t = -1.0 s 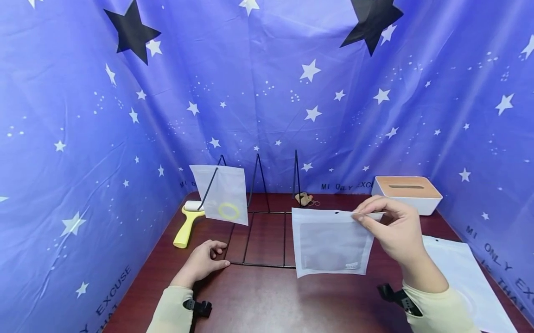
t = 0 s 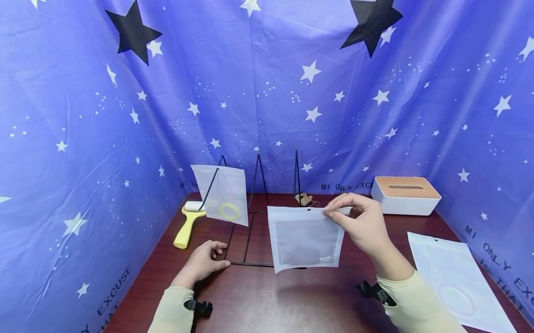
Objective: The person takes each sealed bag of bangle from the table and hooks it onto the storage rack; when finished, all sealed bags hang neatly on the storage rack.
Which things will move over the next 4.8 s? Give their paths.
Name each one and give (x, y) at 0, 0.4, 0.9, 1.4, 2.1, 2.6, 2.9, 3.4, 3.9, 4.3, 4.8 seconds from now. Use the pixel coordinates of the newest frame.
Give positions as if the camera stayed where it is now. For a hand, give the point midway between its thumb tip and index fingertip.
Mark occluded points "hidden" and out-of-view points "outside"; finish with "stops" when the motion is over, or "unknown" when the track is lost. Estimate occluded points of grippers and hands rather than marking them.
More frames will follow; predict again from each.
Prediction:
translucent sealed bangle bag: (306, 239) (299, 237) (290, 236) (281, 238) (267, 242) (263, 241) (258, 239) (254, 235) (251, 232) (253, 227) (252, 220)
left hand: (231, 257) (231, 256) (233, 250) (248, 255) (254, 261) (248, 258) (244, 256) (241, 253) (240, 251) (235, 246) (234, 238)
right hand: (334, 213) (325, 211) (314, 210) (304, 213) (287, 220) (282, 221) (276, 220) (271, 215) (269, 209) (270, 205) (270, 198)

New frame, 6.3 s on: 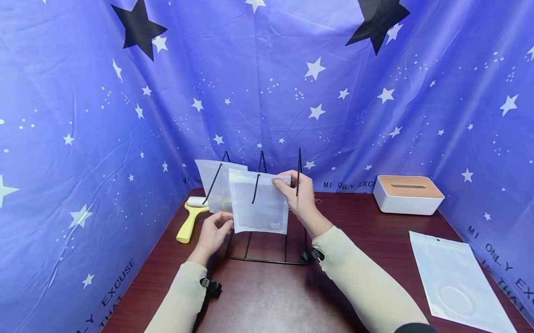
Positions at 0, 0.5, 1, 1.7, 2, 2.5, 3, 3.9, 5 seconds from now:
left hand: (236, 221) (238, 217) (239, 214) (239, 213) (238, 213) (235, 214) (231, 220) (229, 237) (230, 248)
right hand: (279, 179) (278, 175) (278, 174) (281, 178) (282, 178) (288, 179) (307, 186) (350, 208) (423, 214)

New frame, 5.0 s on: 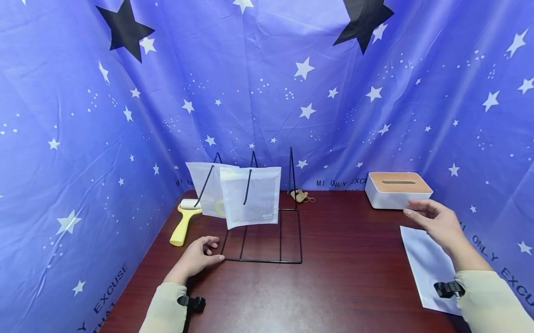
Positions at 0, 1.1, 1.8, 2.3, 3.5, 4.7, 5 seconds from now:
translucent sealed bag with pale bangle: (436, 271) (436, 271) (440, 273) (432, 275) hidden (423, 274) (420, 272)
right hand: (412, 209) (439, 227) (433, 239) (429, 239) unknown

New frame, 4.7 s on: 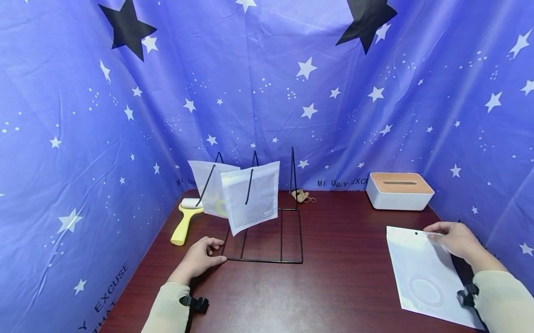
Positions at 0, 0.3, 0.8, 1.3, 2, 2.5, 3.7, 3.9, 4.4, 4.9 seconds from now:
translucent sealed bag with pale bangle: (426, 275) (423, 272) (421, 269) (418, 262) (405, 249) (391, 243) (346, 231) (340, 228) (329, 227) (317, 228)
right hand: (434, 235) (434, 231) (433, 225) (434, 219) (434, 214) (415, 213) (373, 201) (365, 198) (350, 197) (337, 197)

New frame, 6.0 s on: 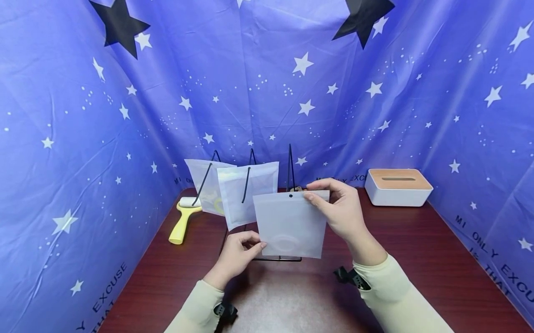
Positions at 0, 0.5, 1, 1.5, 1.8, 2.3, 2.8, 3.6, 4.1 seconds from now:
translucent sealed bag with pale bangle: (291, 225) (288, 221) (286, 216) (286, 205) (287, 200) (288, 194) (288, 191) (289, 193) (293, 192)
left hand: (269, 247) (265, 244) (264, 236) (265, 225) (266, 218) (266, 214) (268, 211) (266, 212) (263, 214)
right hand: (311, 192) (307, 191) (306, 185) (305, 176) (305, 171) (304, 164) (305, 163) (308, 163) (316, 173)

